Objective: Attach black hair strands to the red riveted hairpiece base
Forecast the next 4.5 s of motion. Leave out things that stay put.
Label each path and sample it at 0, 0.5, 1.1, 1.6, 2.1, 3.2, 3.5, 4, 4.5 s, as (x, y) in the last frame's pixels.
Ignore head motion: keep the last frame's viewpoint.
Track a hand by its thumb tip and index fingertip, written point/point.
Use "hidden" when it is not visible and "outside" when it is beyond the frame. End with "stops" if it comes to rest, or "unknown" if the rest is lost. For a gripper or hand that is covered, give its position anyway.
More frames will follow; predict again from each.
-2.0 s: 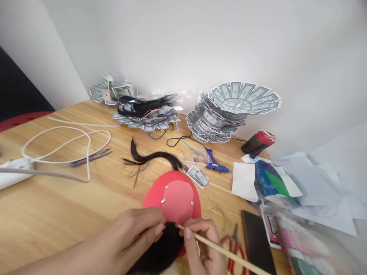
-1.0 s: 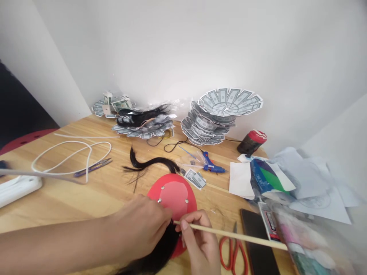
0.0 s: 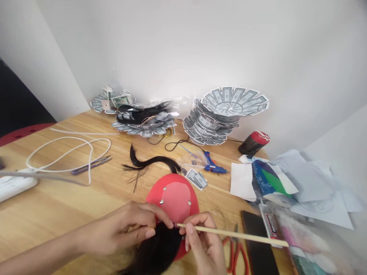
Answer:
wooden-handled ventilating needle: (232, 235) (200, 247) (192, 251) (193, 254) (186, 257) (219, 248) (212, 248) (216, 248) (229, 247)
small looped bunch of black hair strands: (135, 228) (147, 215) (147, 213) (148, 213) (148, 213) (140, 210) stops
left hand: (156, 228)/(145, 248) (164, 213)/(163, 231) (164, 212)/(161, 228) (164, 211)/(162, 228) (164, 211)/(163, 227) (159, 195)/(152, 210) stops
right hand: (190, 220)/(186, 229) (185, 231)/(181, 236) (182, 234)/(176, 240) (181, 235)/(173, 244) (180, 238)/(171, 242) (188, 227)/(186, 233) stops

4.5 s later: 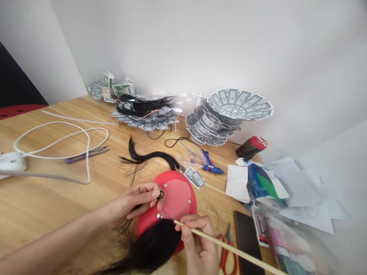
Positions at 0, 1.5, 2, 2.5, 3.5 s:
wooden-handled ventilating needle: (229, 247) (240, 244) (241, 244) (261, 255) (191, 271)
small looped bunch of black hair strands: (140, 205) (136, 211) (97, 191) (129, 196) (105, 161)
left hand: (162, 190)/(153, 205) (158, 197)/(150, 212) (118, 171)/(122, 186) (158, 203)/(161, 208) (126, 142)/(121, 158)
right hand: (187, 223)/(184, 229) (192, 222)/(187, 233) (193, 219)/(188, 229) (205, 218)/(204, 228) (187, 237)/(182, 220)

